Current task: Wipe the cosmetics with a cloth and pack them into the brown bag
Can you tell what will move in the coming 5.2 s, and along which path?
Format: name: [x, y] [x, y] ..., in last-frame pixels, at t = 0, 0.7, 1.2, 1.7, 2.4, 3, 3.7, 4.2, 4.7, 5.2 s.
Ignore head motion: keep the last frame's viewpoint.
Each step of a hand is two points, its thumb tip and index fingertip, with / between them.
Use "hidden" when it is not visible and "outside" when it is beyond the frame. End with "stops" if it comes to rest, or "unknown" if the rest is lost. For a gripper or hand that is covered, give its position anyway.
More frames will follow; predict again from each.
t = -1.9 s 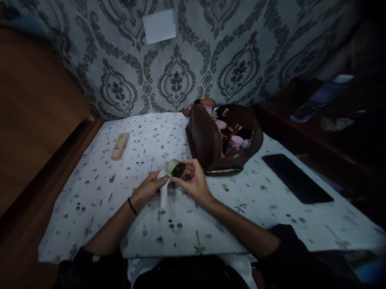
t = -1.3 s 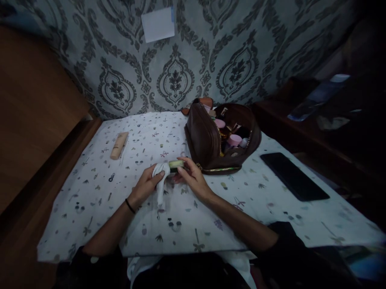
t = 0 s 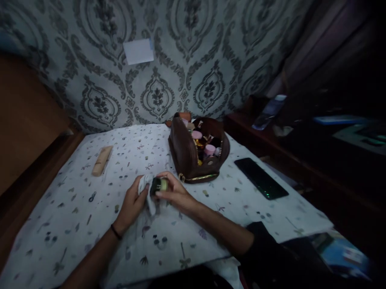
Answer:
green cosmetic jar with dark lid: [160, 185] [237, 144] [210, 147] [209, 154] [210, 150] [204, 157] hidden hidden hidden hidden
white cloth: [146, 189] [207, 178] [212, 186] [213, 186] [211, 188] [211, 188] [210, 193] [201, 177] [202, 180] [205, 179]
left hand: [149, 184]/[151, 180] [195, 184]/[210, 175] [195, 185]/[212, 180] [199, 184]/[210, 181] [193, 187]/[207, 183] [196, 186]/[209, 183] [190, 190]/[204, 186] [185, 177]/[199, 170] [183, 180]/[198, 174] [185, 180]/[202, 174]
right hand: [156, 195]/[158, 179] [229, 153]/[225, 135] [211, 155]/[202, 141] [209, 162]/[205, 150] [209, 157]/[204, 144] [207, 165]/[201, 153] [211, 167]/[211, 171] [208, 144]/[203, 142] [196, 146]/[193, 146] [196, 150]/[194, 146]

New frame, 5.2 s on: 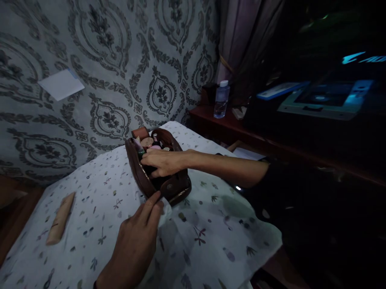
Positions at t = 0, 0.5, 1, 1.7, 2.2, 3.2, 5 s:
white cloth: [165, 210] [165, 211] [164, 214] [163, 215] [158, 219] [153, 239] [56, 230]
left hand: [139, 224]/[161, 204] [141, 223]/[161, 205] [140, 224]/[160, 205] [139, 229]/[160, 208] [136, 233]/[156, 211] [132, 249]/[153, 225] [57, 229]/[60, 224]
right hand: [150, 175]/[147, 171] [160, 183]/[151, 171] [147, 173]/[149, 176] [144, 169]/[151, 174] [157, 166]/[154, 167] [146, 177]/[148, 172] [111, 254]/[108, 259]

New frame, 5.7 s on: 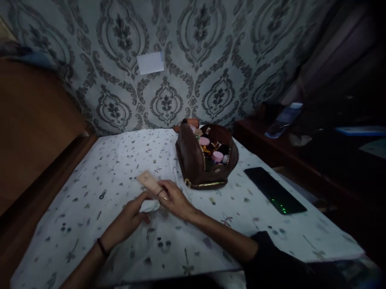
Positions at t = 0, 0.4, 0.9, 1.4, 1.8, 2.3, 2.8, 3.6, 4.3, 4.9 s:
white cloth: [150, 206] [145, 192] [157, 192] [161, 192] [131, 182] [154, 192] [137, 177] [133, 180] [162, 193] [158, 199]
beige cosmetic tube: [153, 185] [154, 189] [152, 189] [151, 189] [152, 189] [150, 190] [156, 189] [151, 188] [166, 172] [164, 181]
left hand: [145, 214]/[153, 203] [140, 198]/[148, 185] [157, 193]/[156, 187] [159, 195]/[160, 186] [135, 181]/[135, 177] [153, 195]/[155, 185] [141, 179]/[141, 171] [128, 170]/[128, 172] [164, 190]/[160, 192] [168, 206]/[156, 194]
right hand: [156, 198]/[155, 185] [162, 204]/[163, 184] [164, 203]/[165, 183] [164, 200]/[167, 194] [165, 200]/[167, 194] [164, 195]/[162, 190] [163, 198]/[165, 188] [163, 197]/[165, 195] [170, 186]/[171, 185] [170, 182]/[161, 182]

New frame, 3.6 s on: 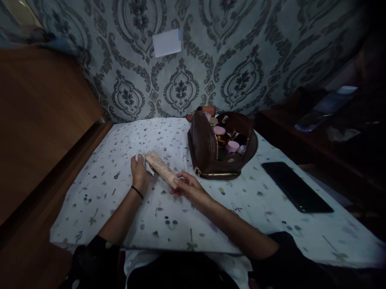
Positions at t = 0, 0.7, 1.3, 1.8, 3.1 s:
white cloth: [145, 164] [173, 176] [168, 181] [168, 188] [174, 190]
beige cosmetic tube: [162, 169] [177, 155] [174, 159] [181, 161] [218, 131]
left hand: [141, 153]/[141, 156] [175, 173]/[170, 175] [178, 188]/[167, 177] [179, 193]/[167, 183] [185, 187]/[175, 184]
right hand: [174, 179]/[175, 179] [181, 170]/[181, 171] [181, 166]/[172, 166] [181, 167]/[178, 163] [222, 129]/[224, 129]

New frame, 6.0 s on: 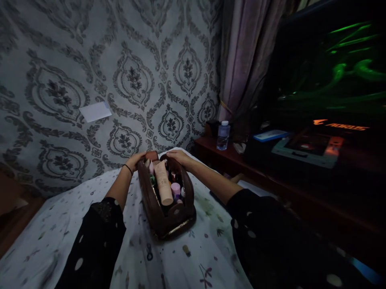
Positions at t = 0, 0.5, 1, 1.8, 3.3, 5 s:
left hand: [149, 150]/[150, 156] [151, 152]/[150, 143] [153, 156]/[158, 151] [153, 177]/[159, 163] [148, 161]/[152, 155] [148, 158]/[149, 160]
right hand: [163, 153]/[164, 157] [165, 156]/[161, 150] [164, 154]/[158, 150] [166, 183]/[170, 167] [152, 182]/[156, 158] [152, 204]/[156, 176]

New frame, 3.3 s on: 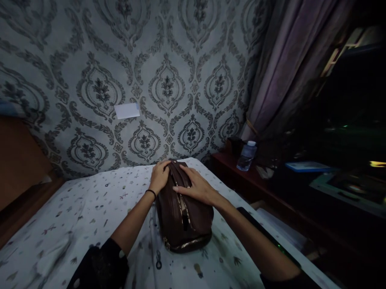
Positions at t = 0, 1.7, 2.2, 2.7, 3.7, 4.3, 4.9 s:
left hand: [168, 166]/[172, 161] [165, 163]/[165, 164] [166, 159]/[164, 160] [166, 159]/[163, 163] unknown
right hand: [173, 189]/[178, 165] [170, 211]/[177, 183] [169, 212]/[178, 184] [168, 211]/[178, 183] [168, 212]/[177, 184] [167, 212]/[178, 183] [168, 209]/[179, 182]

